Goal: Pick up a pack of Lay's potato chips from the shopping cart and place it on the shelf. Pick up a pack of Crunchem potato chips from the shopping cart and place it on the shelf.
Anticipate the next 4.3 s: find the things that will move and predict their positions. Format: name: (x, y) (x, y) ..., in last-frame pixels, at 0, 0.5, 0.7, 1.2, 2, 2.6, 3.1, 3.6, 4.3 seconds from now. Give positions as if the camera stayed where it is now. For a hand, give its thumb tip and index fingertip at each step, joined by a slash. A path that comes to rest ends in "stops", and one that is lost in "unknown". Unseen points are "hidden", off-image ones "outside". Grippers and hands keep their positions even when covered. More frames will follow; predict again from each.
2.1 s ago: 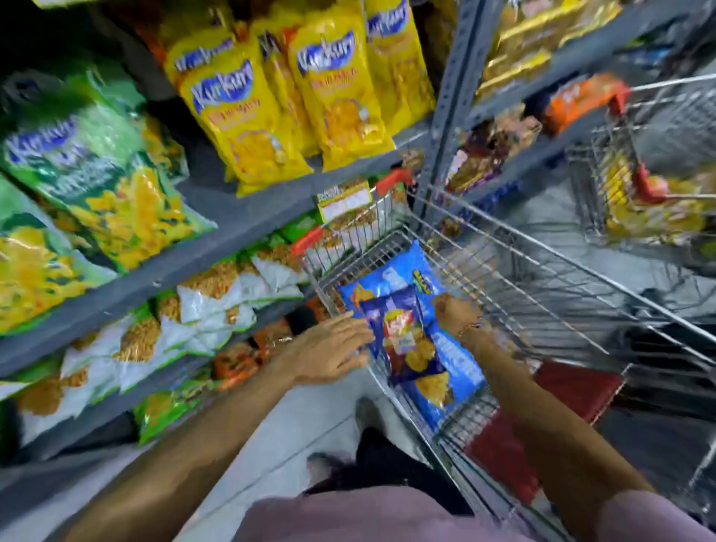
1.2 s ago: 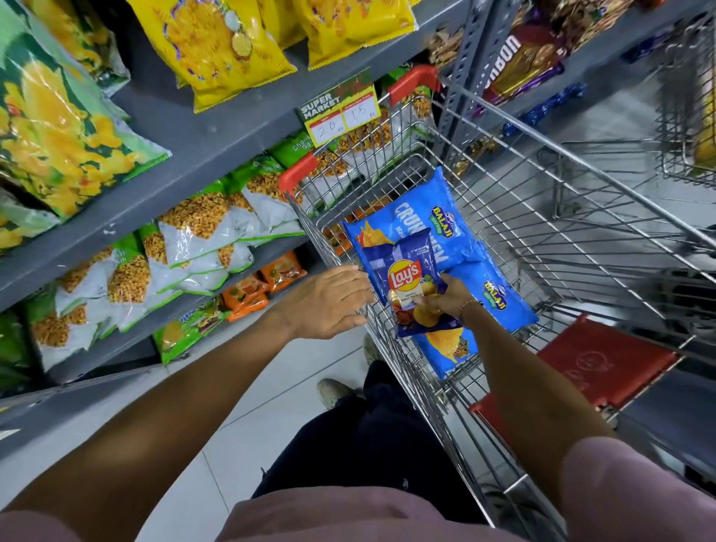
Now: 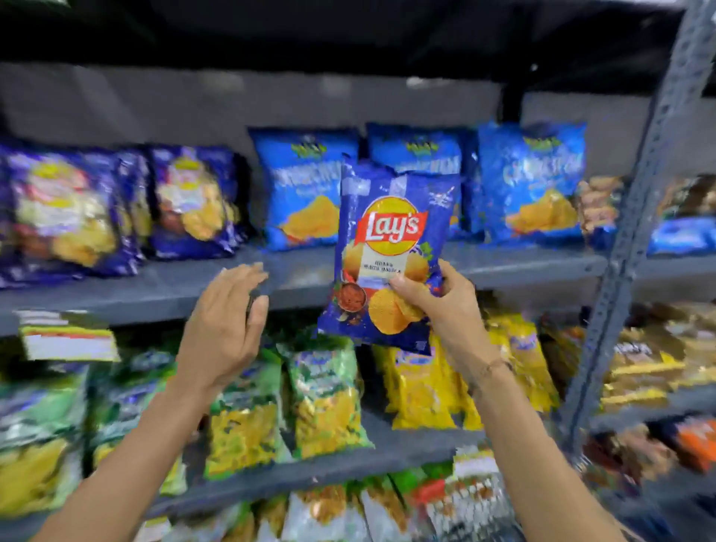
dark blue Lay's chips bag: (387, 255) (169, 200) (166, 206) (187, 205) stops
left hand: (262, 295)/(262, 277) (27, 309)/(27, 291) (40, 311)/(45, 292) (35, 307)/(37, 299) (36, 287)/(53, 282) (454, 375)/(459, 379) outside outside (522, 511)/(516, 513)
right hand: (392, 285)/(397, 266) (177, 221)/(189, 206) (170, 223)/(188, 210) (190, 217)/(200, 210) (228, 225)/(238, 215) (496, 401)/(493, 393) unknown

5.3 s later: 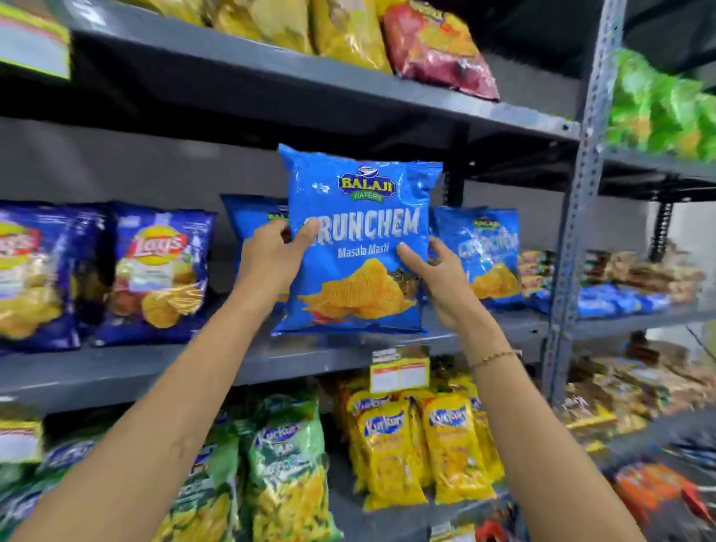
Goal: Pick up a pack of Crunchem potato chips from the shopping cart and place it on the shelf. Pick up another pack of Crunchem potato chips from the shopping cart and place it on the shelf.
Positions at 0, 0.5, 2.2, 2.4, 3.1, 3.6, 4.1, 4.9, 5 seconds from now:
blue Crunchem chips bag: (358, 242) (315, 253) hidden hidden hidden hidden (318, 260) stops
blue Crunchem chips bag: outside outside outside outside outside outside (536, 459) (434, 249) (438, 249)
left hand: (315, 219)/(296, 253) (281, 231)/(271, 256) outside outside outside outside (505, 471)/(496, 452) (418, 236)/(400, 242) (427, 244)/(401, 240)
right hand: (398, 245)/(408, 235) (344, 250)/(367, 243) outside outside outside outside (571, 505)/(573, 485) (468, 250)/(458, 250) (466, 249)/(460, 250)

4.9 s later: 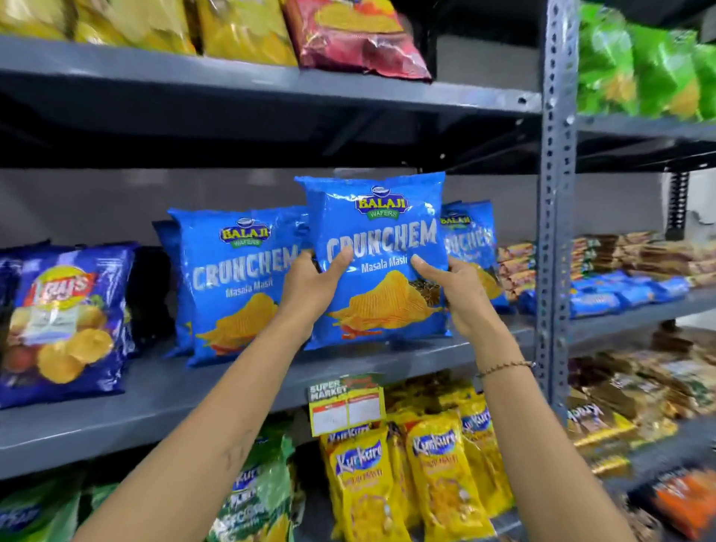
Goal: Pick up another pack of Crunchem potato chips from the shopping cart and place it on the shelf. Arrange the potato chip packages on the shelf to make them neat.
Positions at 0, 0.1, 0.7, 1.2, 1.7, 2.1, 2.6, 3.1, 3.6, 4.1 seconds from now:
dark blue Lay's chips bag: (65, 324) (65, 324) (65, 324) (65, 324) (65, 324) (67, 317) (57, 309) (45, 313) stops
blue Crunchem chips bag: (244, 285) (244, 285) (244, 285) (244, 285) (244, 285) (244, 285) (244, 285) (244, 285) (258, 278) (222, 281)
blue Crunchem chips bag: (377, 259) (386, 257) (382, 269) stops
left hand: (349, 247)/(337, 255) (365, 254)/(342, 252) (374, 284)/(332, 255) (302, 292)/(298, 292) (52, 334)/(24, 322) (45, 368)/(14, 359) (31, 365)/outside (147, 329)/(131, 321) (228, 347)/(207, 330) (192, 354)/(165, 339)
right hand: (409, 258)/(410, 256) (413, 256)/(415, 256) (409, 266)/(431, 253) (368, 272)/(367, 264) (127, 337)/(154, 320) (72, 377)/(113, 347) (65, 373)/(112, 340) (237, 292)/(261, 283) (280, 336)/(315, 301) (245, 342)/(281, 302)

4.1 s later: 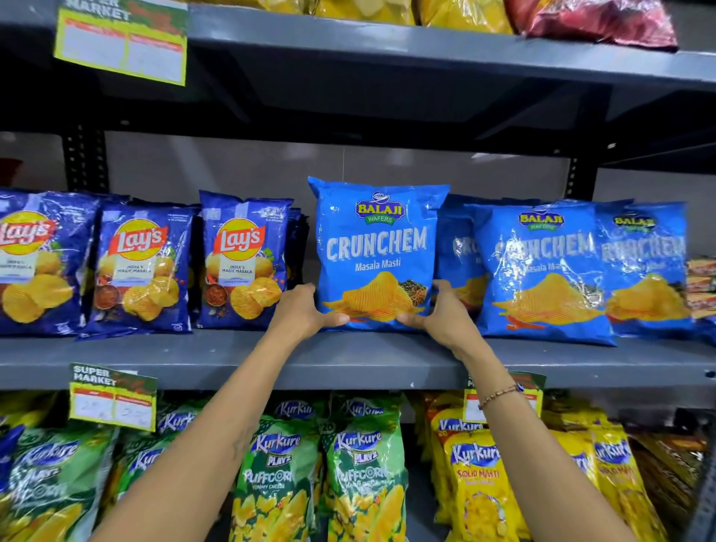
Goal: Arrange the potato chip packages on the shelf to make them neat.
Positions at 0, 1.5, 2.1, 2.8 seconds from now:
blue Crunchem chips bag: (543, 272) (533, 271) (509, 260) (510, 260)
left hand: (351, 319)/(323, 300) (515, 315)/(494, 319) (486, 316)/(452, 291) (471, 316)/(461, 317)
right hand: (396, 316)/(427, 283) (569, 319)/(590, 302) (537, 316)/(556, 294) (535, 319)/(557, 295)

